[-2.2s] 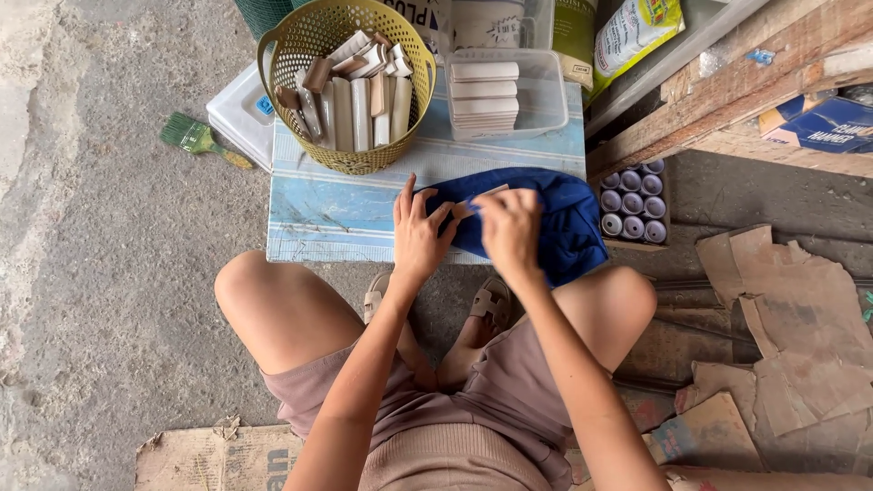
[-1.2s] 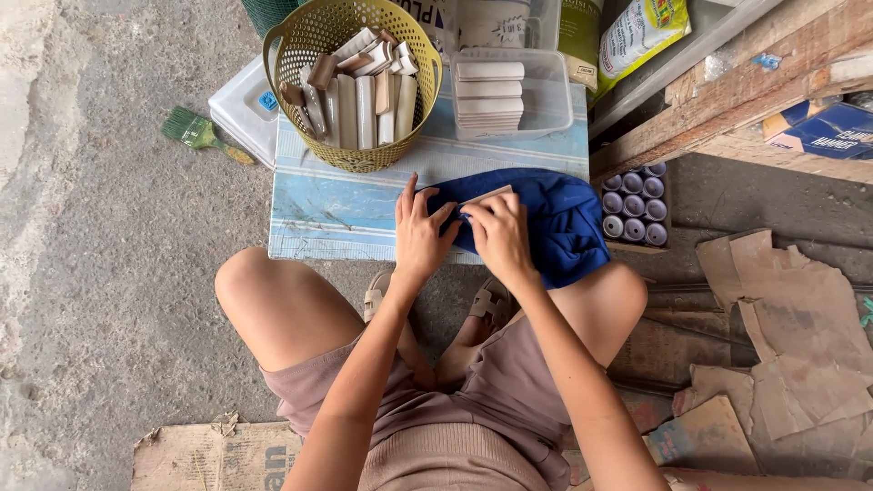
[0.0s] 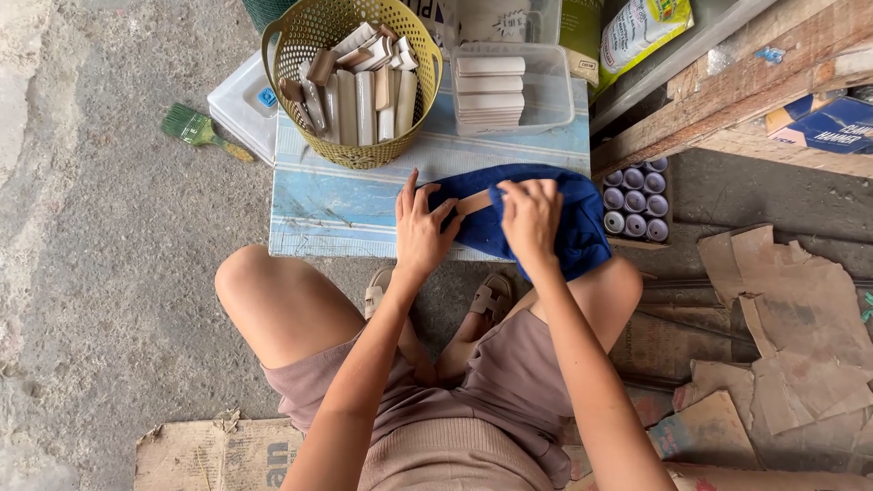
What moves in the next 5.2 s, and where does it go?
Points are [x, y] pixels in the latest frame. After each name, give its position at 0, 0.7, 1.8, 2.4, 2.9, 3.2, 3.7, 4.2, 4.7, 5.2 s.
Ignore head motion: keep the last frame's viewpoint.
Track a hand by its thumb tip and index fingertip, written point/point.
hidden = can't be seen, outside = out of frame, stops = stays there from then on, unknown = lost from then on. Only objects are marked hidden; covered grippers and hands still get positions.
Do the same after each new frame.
blue cloth: [569, 222] [566, 221] [552, 217] [557, 219] [560, 219] [560, 220] [553, 220] stops
right hand: [507, 197]/[500, 188] [502, 202]/[498, 196] [469, 216]/[461, 210] [483, 209]/[475, 202] [489, 207]/[480, 202] [488, 208]/[478, 205] [474, 216]/[464, 213] stops

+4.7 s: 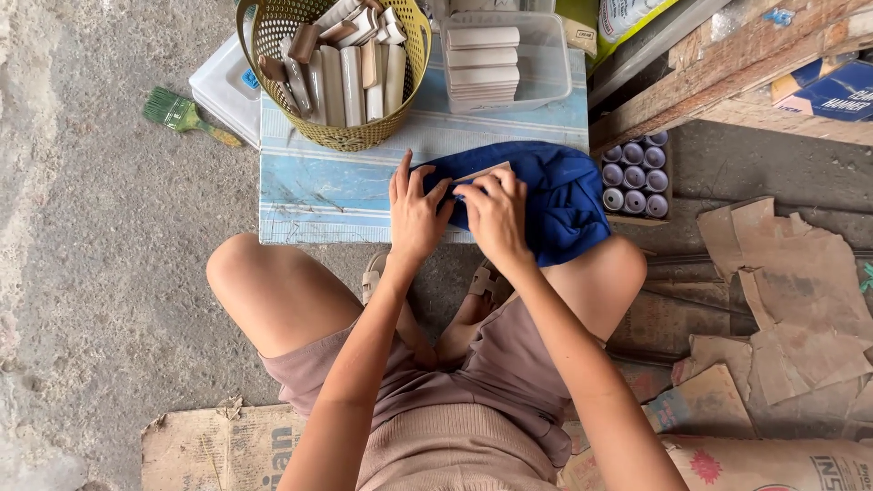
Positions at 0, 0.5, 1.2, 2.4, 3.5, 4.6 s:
blue cloth: [548, 196] [548, 197] [572, 206] [565, 199] [545, 197] [547, 197]
right hand: [467, 196]/[456, 194] [465, 192]/[455, 190] [512, 179]/[505, 173] [496, 180]/[493, 172] [462, 201]/[459, 195] [466, 197]/[464, 188]

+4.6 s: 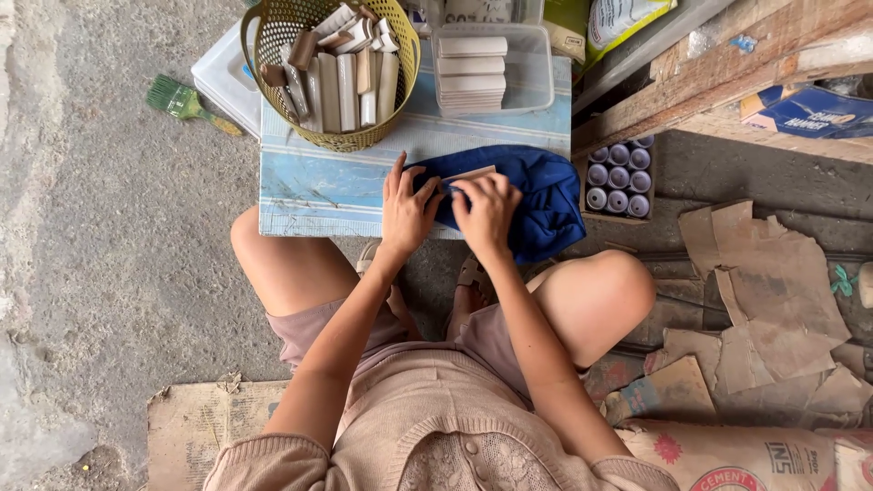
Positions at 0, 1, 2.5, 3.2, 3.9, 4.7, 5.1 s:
blue cloth: [533, 196] [537, 197] [542, 198] [551, 202] [497, 195] [544, 197] [529, 196]
right hand: [456, 195]/[453, 186] [468, 188]/[466, 180] [477, 186]/[475, 179] [494, 180]/[492, 171] [510, 172]/[513, 164] [476, 177]/[471, 167] [455, 190]/[446, 180]

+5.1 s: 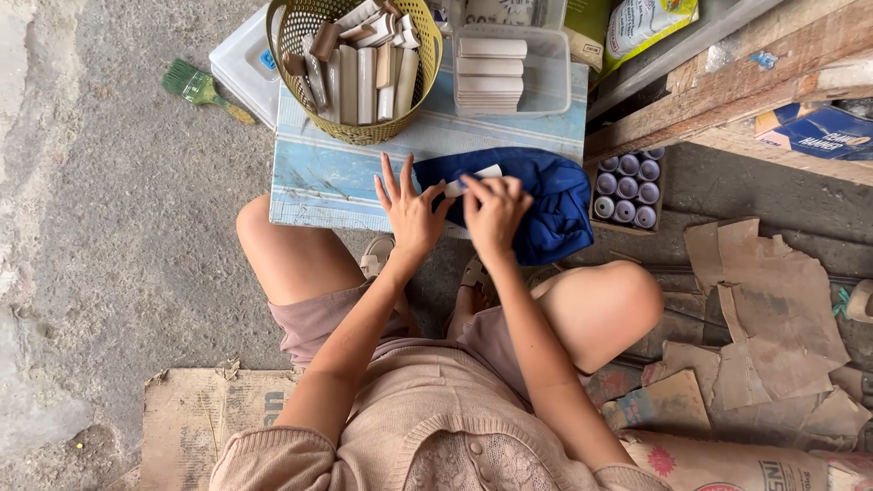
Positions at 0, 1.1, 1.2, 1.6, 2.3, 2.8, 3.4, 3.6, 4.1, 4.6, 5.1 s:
right hand: [469, 189]/[461, 179] [454, 195]/[450, 185] [453, 197]/[448, 187] [459, 196]/[454, 186] [490, 184]/[486, 173] [489, 187]/[485, 178] [456, 200]/[450, 191] [496, 184]/[492, 173] [494, 186]/[489, 173] [501, 184]/[498, 171] [490, 188]/[487, 175]

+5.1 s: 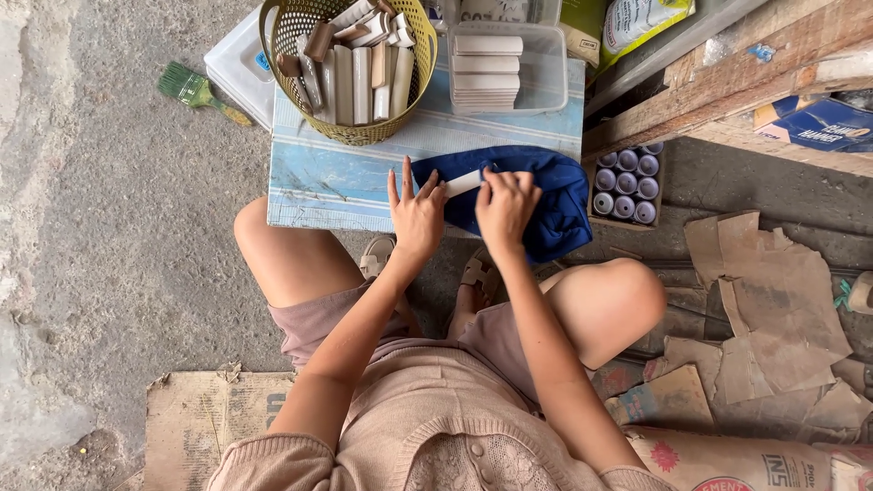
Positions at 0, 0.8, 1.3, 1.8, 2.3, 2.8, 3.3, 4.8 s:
right hand: [486, 184]/[483, 171] [481, 185]/[476, 173] [483, 186]/[479, 172] [486, 184]/[482, 172] [479, 183]/[475, 171] [471, 187]/[466, 175] [488, 182]/[484, 171] [502, 176]/[499, 165]

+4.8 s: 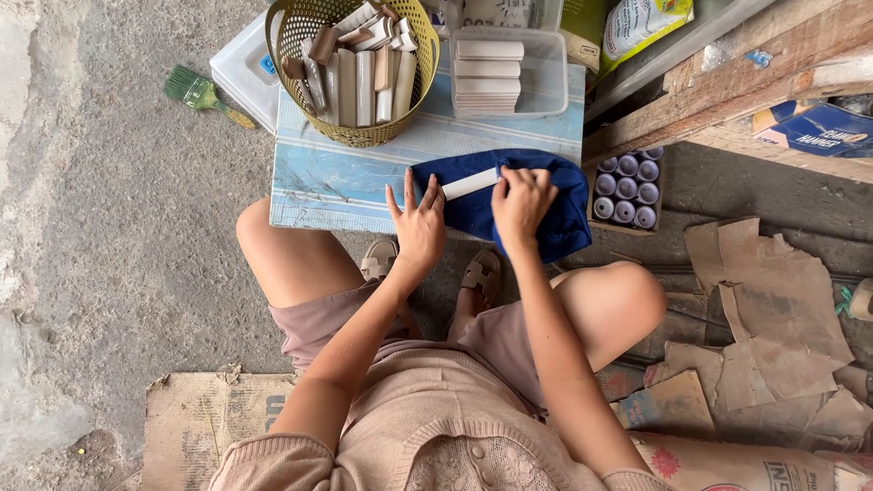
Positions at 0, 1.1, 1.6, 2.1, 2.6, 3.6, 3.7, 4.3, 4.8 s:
blue cloth: [558, 205] [545, 202] [549, 202] [549, 201] [549, 201] [547, 202] [533, 201] stops
right hand: [503, 181]/[501, 170] [482, 188]/[478, 177] [488, 186]/[486, 174] [486, 187]/[482, 176] [487, 186]/[483, 175] [486, 188]/[482, 177] [455, 200]/[449, 190] stops

